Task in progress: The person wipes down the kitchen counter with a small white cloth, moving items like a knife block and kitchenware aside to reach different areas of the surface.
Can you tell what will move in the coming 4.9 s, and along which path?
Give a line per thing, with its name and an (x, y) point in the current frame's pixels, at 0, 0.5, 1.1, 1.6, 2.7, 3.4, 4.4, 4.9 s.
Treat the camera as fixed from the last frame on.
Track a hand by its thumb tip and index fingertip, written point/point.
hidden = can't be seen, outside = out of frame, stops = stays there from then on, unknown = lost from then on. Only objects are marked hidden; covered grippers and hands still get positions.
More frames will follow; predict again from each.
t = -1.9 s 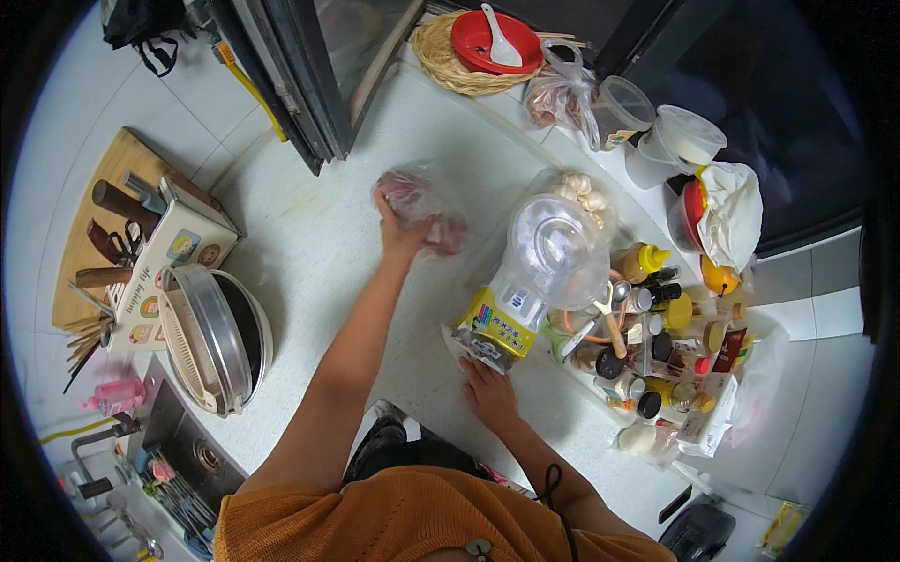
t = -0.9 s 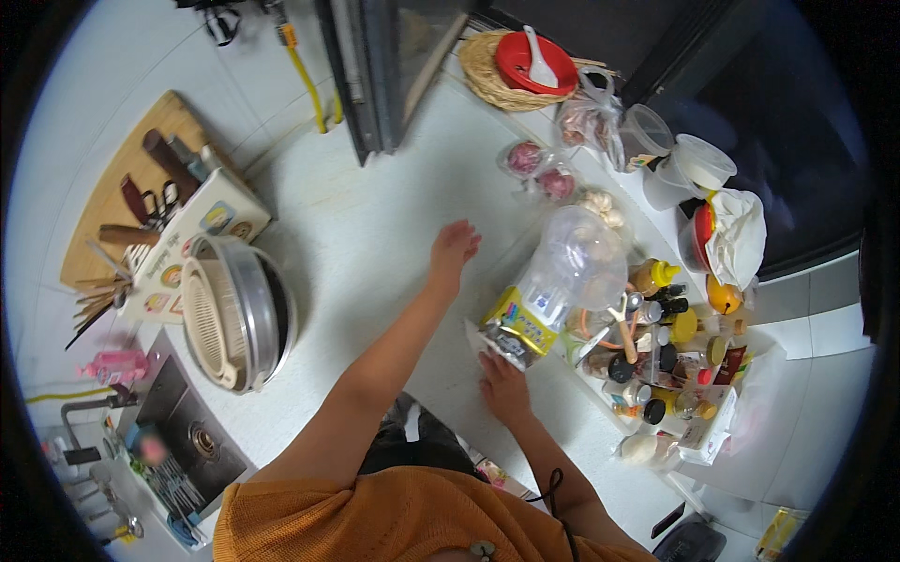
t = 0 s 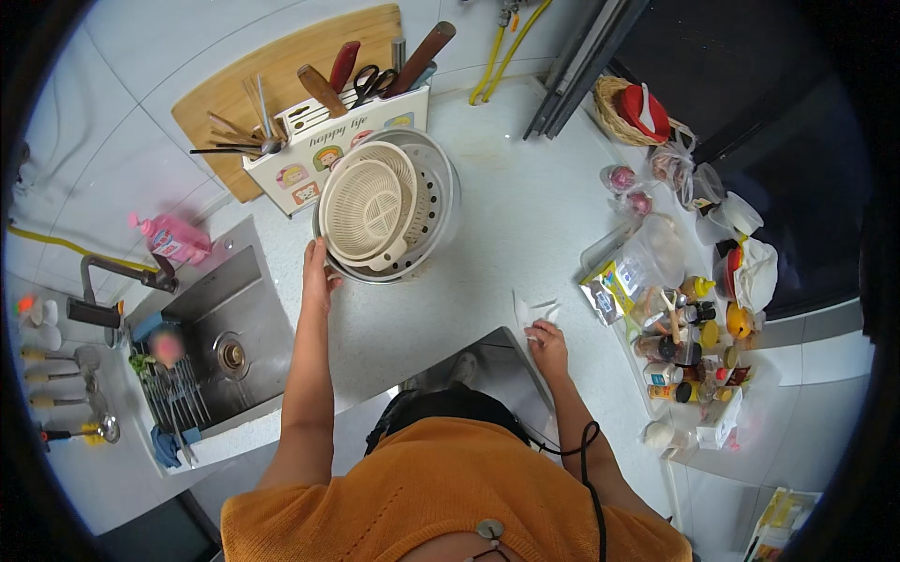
stack of colanders and metal bowls: (385, 205) (462, 211) (582, 193) (597, 173) stops
small white cloth: (534, 312) (559, 326) (559, 335) (567, 327) (569, 359) (564, 340) (630, 396) (613, 369)
left hand: (320, 240)/(325, 242) (404, 250)/(403, 239) (536, 218)/(526, 210) (494, 235)/(495, 231) (451, 332)/(459, 331) (504, 307)/(510, 303) (497, 305)/(500, 302) (504, 305)/(503, 302)
right hand: (533, 341)/(528, 331) (547, 350)/(547, 339) (548, 359)/(549, 350) (557, 355)/(558, 339) (552, 374)/(559, 359) (545, 355)/(551, 339) (617, 406)/(628, 393) (596, 383)/(603, 369)

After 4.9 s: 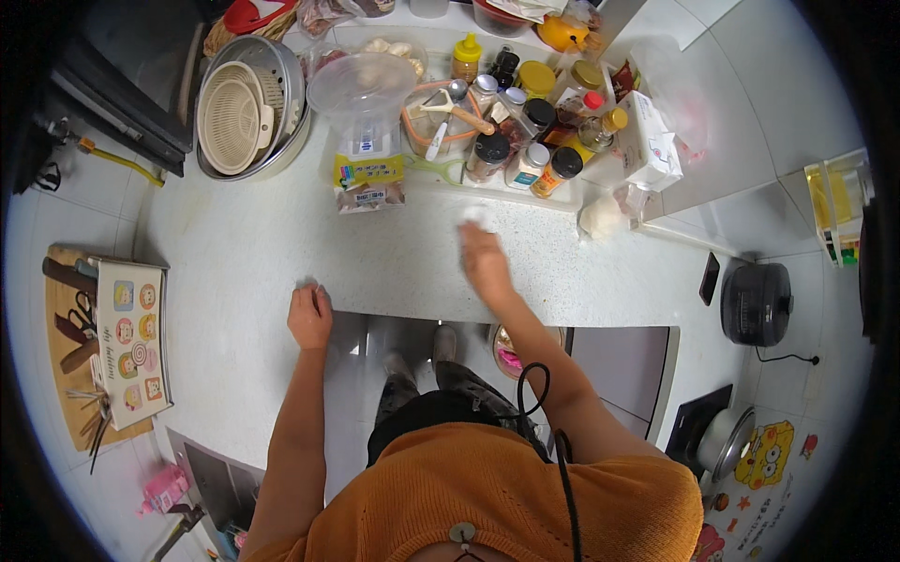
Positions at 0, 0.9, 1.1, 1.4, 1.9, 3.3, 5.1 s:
small white cloth: (474, 218) (433, 227) (380, 238) (564, 227) (364, 250) (595, 275) (607, 260)
left hand: (318, 289)/(316, 287) (322, 290)/(323, 289) (320, 290)/(321, 289) (315, 292)/(316, 291) (304, 289)/(309, 284) (308, 285)/(304, 283) (621, 178)/(599, 188)
right hand: (473, 247)/(463, 229) (431, 263)/(425, 244) (382, 271)/(374, 253) (549, 250)/(552, 233) (365, 278)/(359, 262) (587, 304)/(585, 286) (597, 292)/(602, 277)

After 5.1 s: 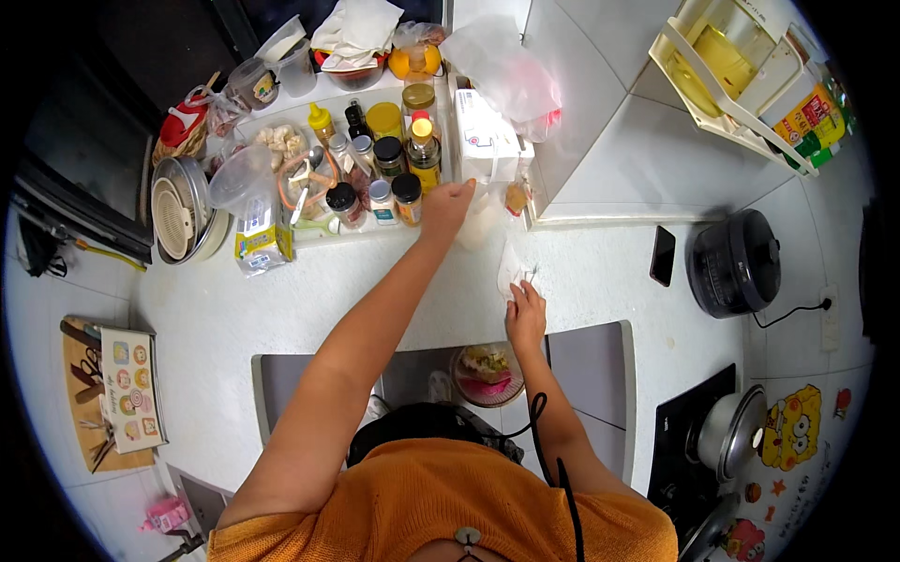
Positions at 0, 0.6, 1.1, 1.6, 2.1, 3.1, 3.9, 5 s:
small white cloth: (516, 268) (516, 273) (514, 275) (512, 271) (513, 271) (515, 267) (359, 283) (476, 232)
clear zip bag with white contents: (480, 215) (482, 213) (481, 217) (484, 219) (485, 218) (301, 269) (283, 264) (283, 264)
left hand: (474, 182)/(464, 200) (494, 156)/(468, 167) (497, 184)/(471, 188) (490, 196)/(482, 189) (483, 195)/(490, 192) (283, 268)/(275, 269) (318, 319)/(317, 313) (318, 320)/(316, 315)
right hand: (512, 304)/(513, 287) (509, 306)/(511, 289) (508, 306)/(510, 289) (510, 304)/(510, 287) (509, 305)/(512, 286) (516, 298)/(515, 283) (379, 314)/(364, 298) (474, 261)/(469, 245)

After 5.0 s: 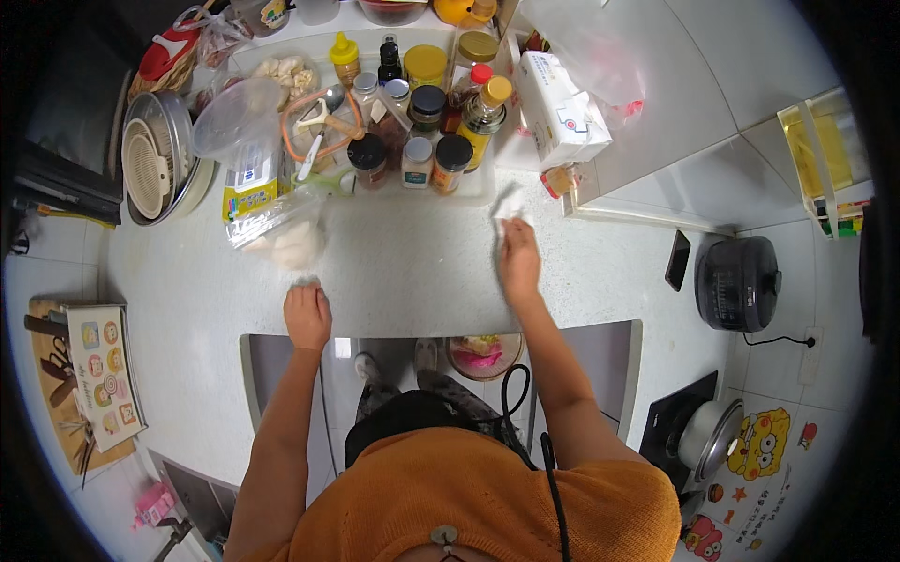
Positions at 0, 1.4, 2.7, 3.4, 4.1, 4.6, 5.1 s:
small white cloth: (510, 208) (482, 221) (466, 237) (380, 291) (495, 261) (513, 202) (522, 179)
right hand: (504, 239)/(501, 222) (487, 232)/(488, 229) (472, 260)/(468, 251) (389, 312)/(389, 304) (470, 276)/(469, 265) (499, 226)/(494, 212) (511, 214)/(497, 196)

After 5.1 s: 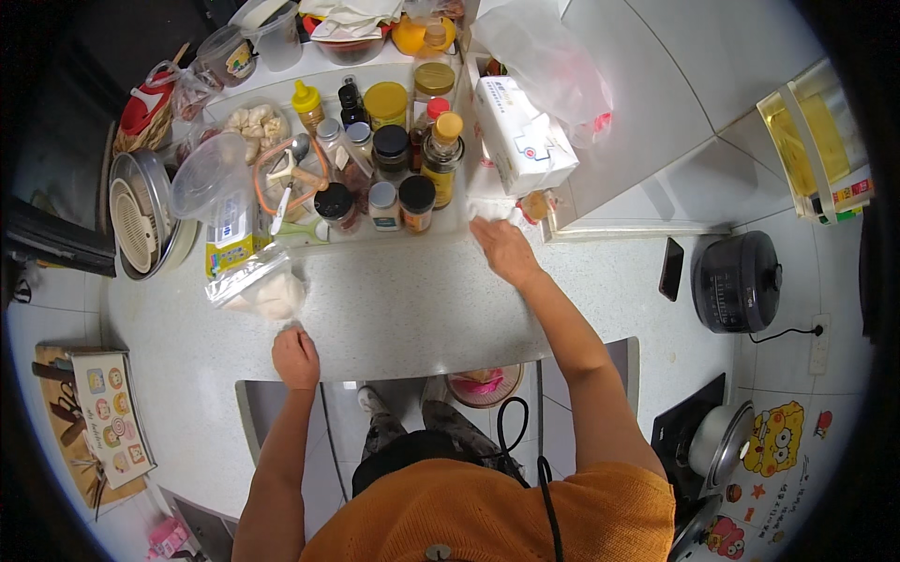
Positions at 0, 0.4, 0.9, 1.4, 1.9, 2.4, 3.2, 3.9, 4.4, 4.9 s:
small white cloth: (492, 212) (495, 204) (522, 215) (553, 263) (566, 285) (566, 285) (545, 261) (479, 210) (504, 213) (527, 203)
small brown seasoning packet: (534, 207) (534, 207) (534, 207) (534, 207) (544, 208) (451, 221) (449, 213) stops
right hand: (491, 245)/(475, 228) (490, 228)/(481, 208) (519, 243)/(523, 222) (551, 259)/(553, 242) (546, 224)/(557, 206) (480, 224)/(475, 210) (547, 272)/(547, 255) (479, 218)/(473, 208) (504, 229)/(506, 227) (521, 219)/(527, 208)

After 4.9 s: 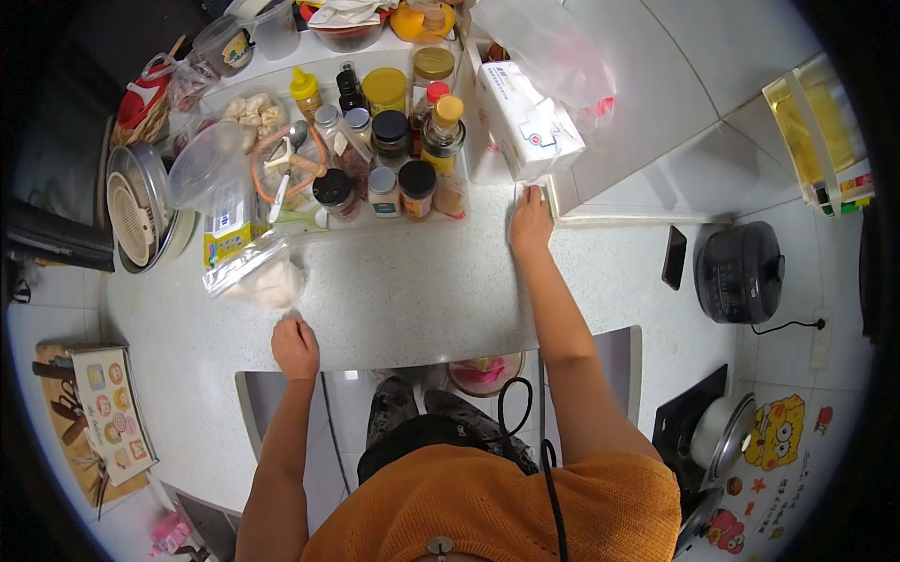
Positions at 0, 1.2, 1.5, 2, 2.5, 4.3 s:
small white cloth: (529, 188) (549, 267) (509, 199) (502, 253) (525, 209) (574, 224)
right hand: (522, 205)/(528, 194) (558, 245)/(557, 244) (519, 194)/(523, 190) (503, 265)/(497, 247) (529, 217)/(531, 207) (555, 245)/(555, 246)

